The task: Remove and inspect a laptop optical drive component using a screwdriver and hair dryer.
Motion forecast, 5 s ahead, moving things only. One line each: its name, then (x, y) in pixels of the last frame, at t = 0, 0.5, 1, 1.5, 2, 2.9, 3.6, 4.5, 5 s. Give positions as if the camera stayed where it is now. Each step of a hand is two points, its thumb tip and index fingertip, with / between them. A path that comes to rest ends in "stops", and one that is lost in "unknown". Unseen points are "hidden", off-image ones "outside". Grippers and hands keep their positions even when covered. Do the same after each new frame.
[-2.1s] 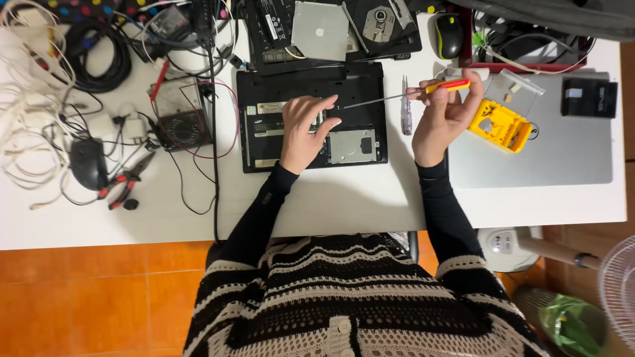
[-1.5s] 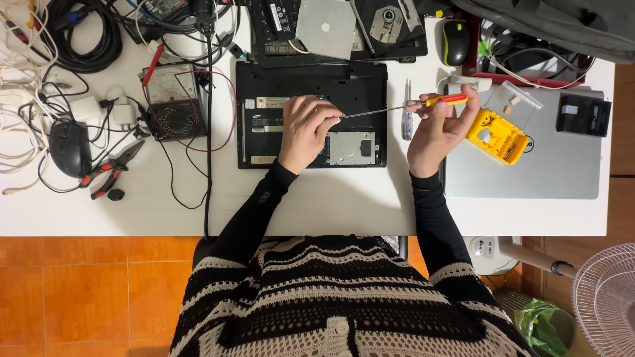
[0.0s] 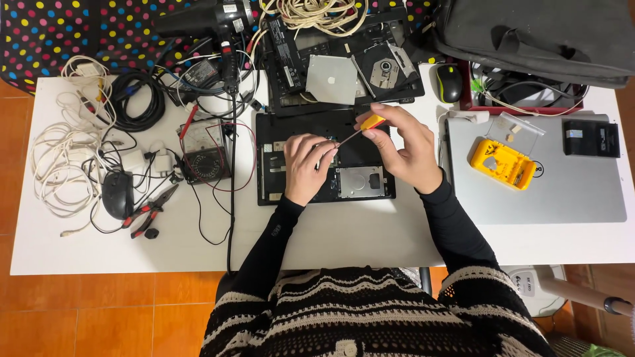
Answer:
yellow and red screwdriver: (365, 127) (356, 117) (352, 123) (357, 121) (356, 121) (350, 122) (357, 133) (370, 143) (368, 144)
left hand: (336, 150)/(333, 144) (336, 150)/(334, 144) (334, 153)/(333, 147) (332, 153)/(329, 148) (330, 157)/(328, 151) (306, 160)/(310, 140) (315, 165)/(312, 134) stops
right hand: (366, 132)/(372, 105) (357, 127)/(357, 94) (354, 129)/(350, 99) (354, 129)/(360, 100) (352, 128)/(361, 99) (348, 132)/(356, 103) (355, 139)/(367, 115) (365, 149)/(383, 123) (363, 149)/(378, 125)

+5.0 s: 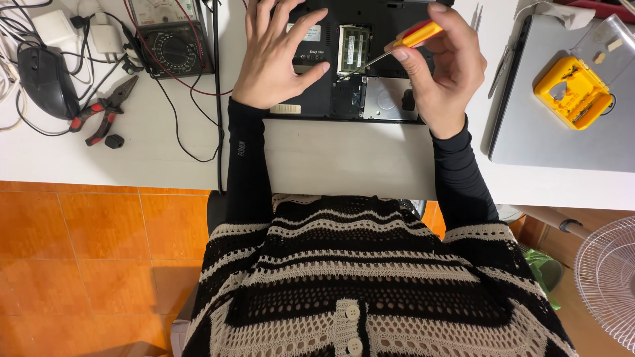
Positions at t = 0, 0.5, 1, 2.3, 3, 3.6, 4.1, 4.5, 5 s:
yellow and red screwdriver: (407, 42) (393, 46) (381, 44) (353, 59) (358, 59) (359, 63) stops
right hand: (397, 50)/(431, 11) (386, 54)/(413, 16) (371, 56)/(393, 18) (348, 73)/(342, 44) (354, 66)/(343, 35) (345, 75)/(344, 53) (344, 77)/(341, 52) (351, 73)/(339, 52) (346, 80)/(341, 51)

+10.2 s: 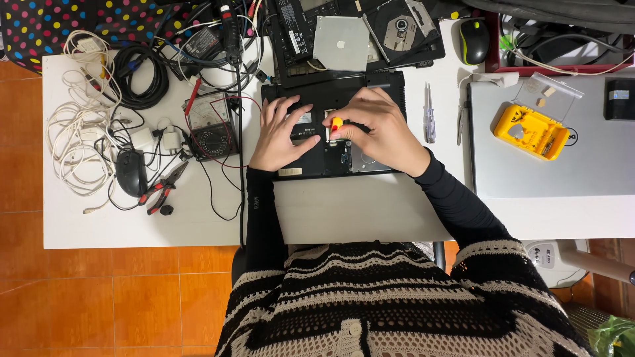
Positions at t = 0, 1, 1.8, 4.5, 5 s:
yellow and red screwdriver: (336, 125) (333, 125) (360, 108) hidden hidden
left hand: (319, 141)/(310, 108) (318, 141)/(310, 108) (318, 141)/(310, 108) (327, 189)/(311, 160) (333, 190)/(313, 148)
right hand: (333, 137)/(329, 120) (329, 142)/(327, 122) (353, 122)/(351, 102) unknown

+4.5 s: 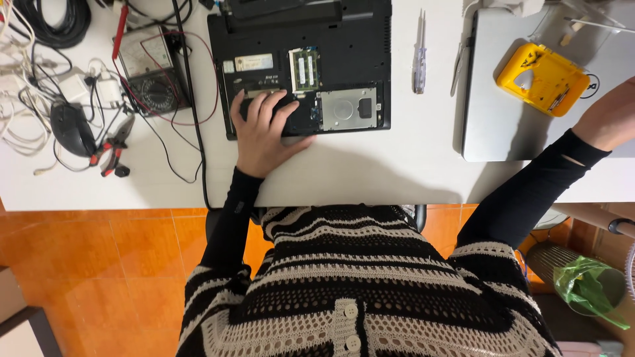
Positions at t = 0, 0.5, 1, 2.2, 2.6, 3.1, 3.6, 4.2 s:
yellow and red screwdriver: hidden hidden hidden (379, 113) (421, 104) (484, 137) (474, 132) (459, 131)
left hand: (314, 136)/(293, 103) (320, 138)/(295, 88) (229, 117)/(205, 90) (221, 111)/(209, 105) (226, 110)/(203, 97) (219, 101)/(205, 89) (228, 97)/(218, 86) (226, 98)/(214, 87)

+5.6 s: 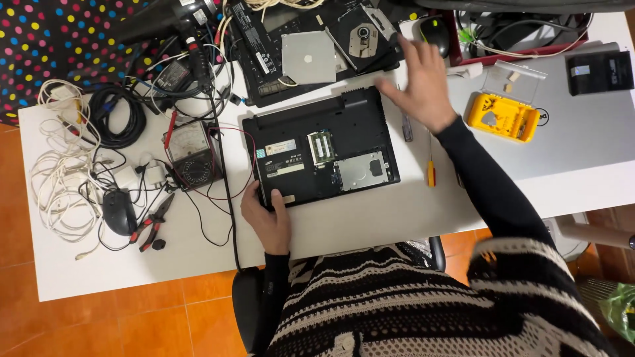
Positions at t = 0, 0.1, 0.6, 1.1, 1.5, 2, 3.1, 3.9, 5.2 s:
black hair dryer: (174, 17) (174, 17) (174, 17) (174, 17) (197, 24) outside (473, 121) (477, 146) (480, 171)
left hand: (277, 192)/(258, 183) (278, 193)/(258, 183) (277, 191)/(259, 180) (280, 192)/(260, 182) (285, 195)/(266, 185) (297, 206)/(283, 199) (248, 161)/(242, 147) (245, 172)/(242, 146) (262, 140)/(254, 123)
right hand: (379, 82)/(402, 38) (363, 72)/(394, 25) (351, 69)/(383, 24) (270, 35)/outside (203, 63)/(220, 54) (194, 16)/(202, 12) (487, 177)/(503, 162) (463, 196)/(490, 180) (465, 216)/(485, 204)

